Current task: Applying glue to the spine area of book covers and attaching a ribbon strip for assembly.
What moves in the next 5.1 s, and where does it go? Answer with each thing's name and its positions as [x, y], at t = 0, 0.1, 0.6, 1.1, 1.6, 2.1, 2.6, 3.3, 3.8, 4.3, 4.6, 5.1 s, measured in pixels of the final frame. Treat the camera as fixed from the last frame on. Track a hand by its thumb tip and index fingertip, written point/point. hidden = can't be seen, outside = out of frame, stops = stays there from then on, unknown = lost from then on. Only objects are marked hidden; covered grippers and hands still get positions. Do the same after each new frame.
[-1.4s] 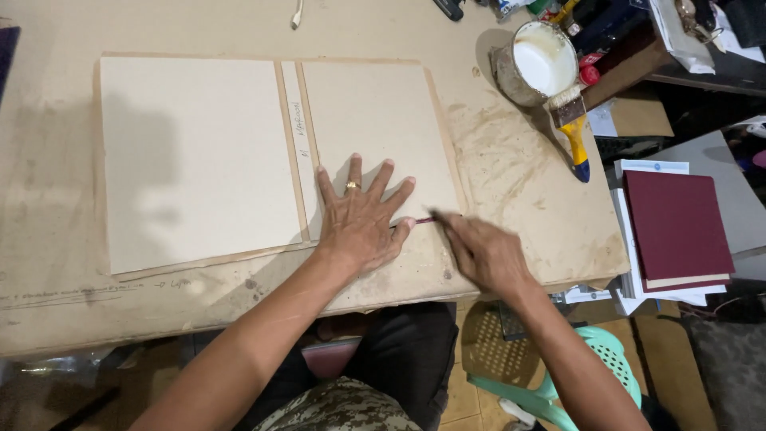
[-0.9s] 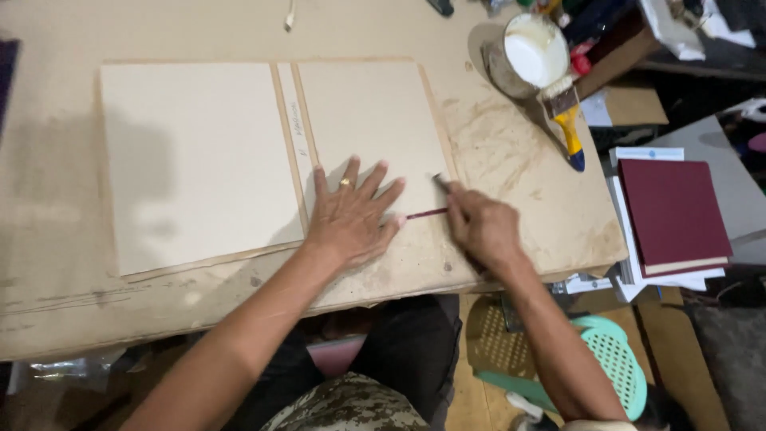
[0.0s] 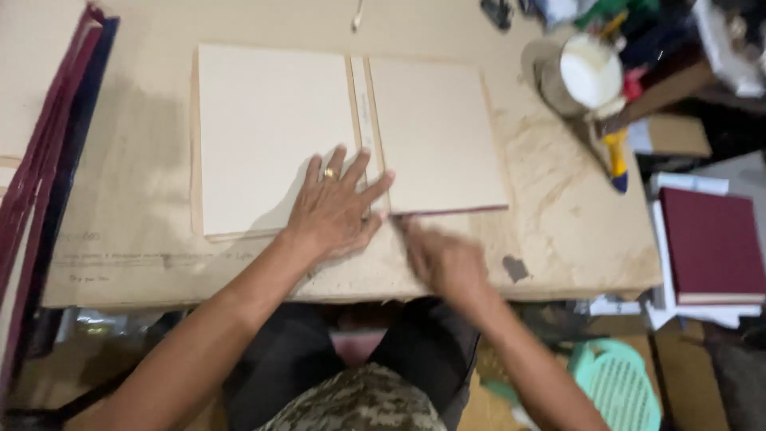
small dark folding tool: [401, 225] [429, 185] [369, 229] [386, 193] [329, 199] [325, 186] [314, 195] [321, 202] [374, 196] [416, 174] [482, 194] [413, 205]
left hand: [381, 213]/[387, 179] [376, 211]/[386, 179] [346, 218]/[351, 178] [301, 230]/[303, 180] [266, 233]/[269, 184] [214, 230]/[232, 187] [205, 231]/[225, 187] [214, 234]/[221, 189] [343, 251]/[366, 209] [356, 242]/[377, 211] [371, 237]/[385, 214] [378, 238]/[382, 209]
right hand: [409, 232]/[416, 235] [426, 201]/[430, 201] [383, 238]/[397, 247] [378, 224]/[384, 216] [330, 223]/[338, 221] [312, 218]/[315, 192] [304, 221]/[309, 202] [327, 230]/[330, 202] [375, 213]/[384, 192] [416, 191]/[420, 172] [469, 213]/[473, 204] [422, 216]/[426, 214]

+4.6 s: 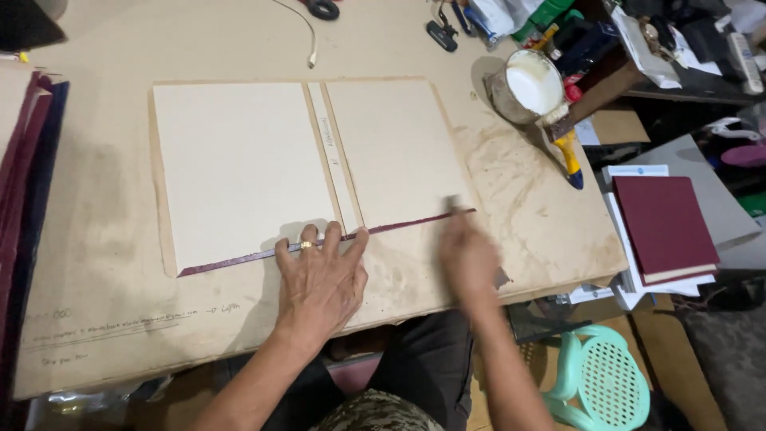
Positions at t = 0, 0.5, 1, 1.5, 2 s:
beige book cover with maroon edge: [318, 159] [318, 159] [329, 157] [291, 157] outside
small dark folding tool: [452, 206] [389, 225] hidden hidden hidden
left hand: [353, 265]/[363, 240] [359, 264]/[360, 235] [172, 161]/[126, 143] [123, 174]/[126, 176] outside
right hand: [443, 226]/[446, 216] [399, 236]/[402, 232] [469, 178]/[480, 178] [466, 185]/[483, 171] [474, 200]/[479, 189]

